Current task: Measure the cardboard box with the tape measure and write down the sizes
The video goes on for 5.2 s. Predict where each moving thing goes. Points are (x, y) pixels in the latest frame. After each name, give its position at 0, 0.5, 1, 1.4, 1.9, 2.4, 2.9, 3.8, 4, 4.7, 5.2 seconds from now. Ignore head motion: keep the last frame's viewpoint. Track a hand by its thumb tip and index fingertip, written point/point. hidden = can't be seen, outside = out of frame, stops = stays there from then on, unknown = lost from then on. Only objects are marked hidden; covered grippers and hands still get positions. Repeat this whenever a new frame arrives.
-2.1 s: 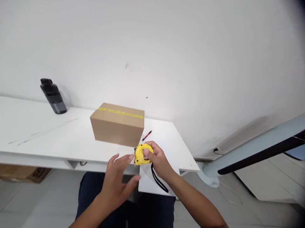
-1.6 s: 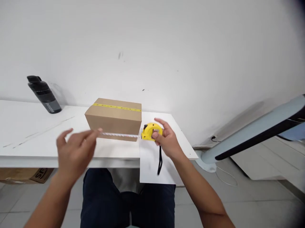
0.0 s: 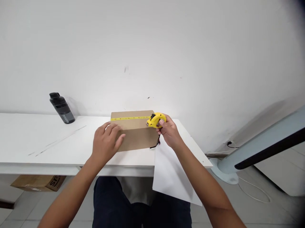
cardboard box with yellow tape: (134, 130) (138, 129) (138, 129) (138, 129) (138, 129) (138, 129) (138, 129) (127, 133) (132, 135) (136, 132) (136, 132)
yellow tape measure: (156, 120) (166, 121) (170, 117) (176, 120) (173, 120) (173, 120) (167, 147) (153, 153) (152, 133) (147, 146) (160, 120)
left hand: (124, 135)/(123, 128) (108, 126)/(112, 123) (112, 133)/(118, 123) (119, 131)/(119, 123) (119, 131)/(120, 123) (119, 131)/(120, 127) (155, 154)/(157, 147) (117, 119)/(117, 127) (121, 115)/(121, 125) (137, 161)/(141, 160) (123, 143)/(129, 139)
right hand: (160, 119)/(158, 116) (167, 122)/(167, 116) (171, 118)/(169, 113) (178, 120)/(177, 116) (174, 121)/(173, 115) (176, 120)/(174, 115) (169, 151)/(170, 140) (154, 155)/(148, 141) (154, 135)/(151, 124) (150, 147)/(146, 135) (163, 117)/(164, 110)

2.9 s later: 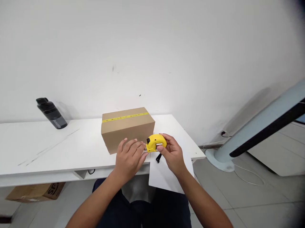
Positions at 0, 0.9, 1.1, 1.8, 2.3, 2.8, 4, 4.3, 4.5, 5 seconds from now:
cardboard box with yellow tape: (127, 128) (117, 134) (122, 135) (120, 132) (120, 132) (120, 132) (120, 132) (120, 132) (120, 132) (124, 133)
yellow tape measure: (156, 143) (142, 151) (139, 131) (134, 144) (149, 117) (150, 119) (155, 123) (156, 150) (157, 156) (140, 154)
left hand: (145, 151)/(147, 144) (106, 121)/(107, 129) (110, 116)/(111, 126) (126, 161)/(128, 159) (113, 144)/(118, 140) (122, 144)/(121, 140) (122, 145)/(123, 146) (142, 159)/(145, 159) (139, 163)/(140, 152) (107, 125)/(105, 124)
right hand: (157, 147)/(159, 136) (143, 153)/(138, 139) (141, 133)/(139, 123) (137, 145)/(134, 134) (152, 114)/(153, 107) (155, 117)/(151, 112) (159, 121)/(157, 117) (161, 151)/(159, 141) (165, 154)/(159, 146) (142, 144)/(145, 135)

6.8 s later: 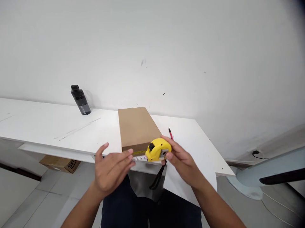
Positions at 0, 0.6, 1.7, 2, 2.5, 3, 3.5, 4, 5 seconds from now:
yellow tape measure: (158, 150) (172, 129) (173, 131) (176, 136) (185, 149) (186, 137) (186, 129) stops
white sheet of paper: (190, 169) (190, 169) (190, 169) (190, 169) (190, 169) (189, 164) (179, 158) stops
left hand: (130, 158)/(133, 157) (125, 148)/(127, 138) (126, 143)/(129, 140) (130, 151)/(133, 150) (170, 174)/(172, 158) (174, 146)/(173, 136) (169, 146)/(169, 140) (167, 147)/(164, 134) (168, 148)/(165, 135)
right hand: (166, 151)/(160, 136) (179, 128)/(175, 122) (182, 131)/(177, 124) (186, 137)/(180, 129) (194, 144)/(188, 140) unknown

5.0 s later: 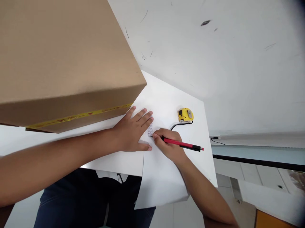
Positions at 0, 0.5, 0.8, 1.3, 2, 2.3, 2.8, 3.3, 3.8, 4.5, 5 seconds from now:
cardboard box with yellow tape: (62, 67) (62, 67) (62, 67) (62, 67) (62, 67) (62, 67) (62, 67) (62, 67) (47, 52) (63, 138) (41, 150)
yellow tape measure: (186, 115) (186, 115) (186, 115) (186, 115) (186, 115) (186, 115) (186, 115) (176, 107) (181, 108) (208, 182) outside
red and black pen: (177, 143) (177, 145) (180, 145) (179, 141) (181, 142) (182, 143) (178, 147) (152, 109) stops
right hand: (154, 135)/(153, 141) (155, 136)/(154, 142) (156, 135)/(155, 141) (156, 135)/(156, 141) (157, 135)/(158, 142) (157, 135)/(158, 142) (161, 129)/(158, 128) (180, 107)/(185, 99) (182, 112)/(192, 106) unknown

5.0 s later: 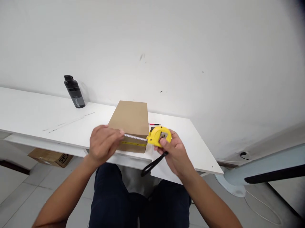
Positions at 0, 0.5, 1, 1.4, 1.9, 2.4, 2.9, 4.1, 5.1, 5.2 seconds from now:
cardboard box with yellow tape: (130, 125) (130, 125) (130, 125) (130, 125) (130, 125) (128, 122) (118, 128) (143, 132) stops
yellow tape measure: (160, 137) (167, 129) (161, 130) (162, 130) (162, 143) (178, 143) (188, 145) (172, 138) (197, 127) (197, 127)
left hand: (120, 136)/(124, 134) (105, 131)/(110, 127) (106, 134)/(112, 127) (109, 132)/(110, 129) (139, 149)/(144, 150) (153, 136)/(149, 124) (118, 148)/(121, 137) (116, 139)/(119, 137) (125, 138)/(125, 126) (125, 138)/(126, 126)
right hand: (160, 137)/(164, 131) (169, 133)/(173, 127) (162, 135)/(167, 129) (162, 135)/(165, 128) (162, 149)/(160, 140) (177, 146)/(175, 140) (187, 148)/(186, 144) (174, 145)/(174, 135) (200, 131)/(192, 124) (200, 130)/(192, 123)

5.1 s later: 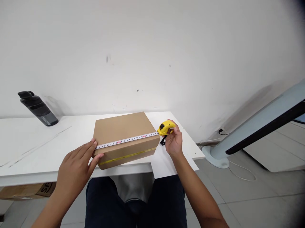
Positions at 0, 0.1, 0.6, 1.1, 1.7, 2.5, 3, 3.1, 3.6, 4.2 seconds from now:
cardboard box with yellow tape: (126, 139) (126, 139) (126, 139) (126, 139) (126, 142) (100, 138) stops
yellow tape measure: (166, 128) (166, 128) (167, 129) (154, 170) (154, 162) (141, 150) (151, 146) (154, 148) (171, 133) (133, 147)
left hand: (101, 154)/(99, 141) (101, 155)/(100, 142) (98, 157)/(101, 153) (139, 178)/(145, 174) (105, 171)/(96, 151) (133, 130)/(118, 118) (151, 170)/(150, 162) (147, 171)/(147, 160) (121, 91)/(125, 92) (126, 101)/(130, 103)
right hand: (175, 127)/(168, 121) (175, 127)/(168, 121) (176, 126)/(169, 122) (160, 172)/(158, 158) (153, 146)/(150, 143) (140, 138)/(137, 143) (162, 145)/(150, 132) (161, 147)/(152, 134) (160, 137)/(176, 121) (117, 146)/(124, 129)

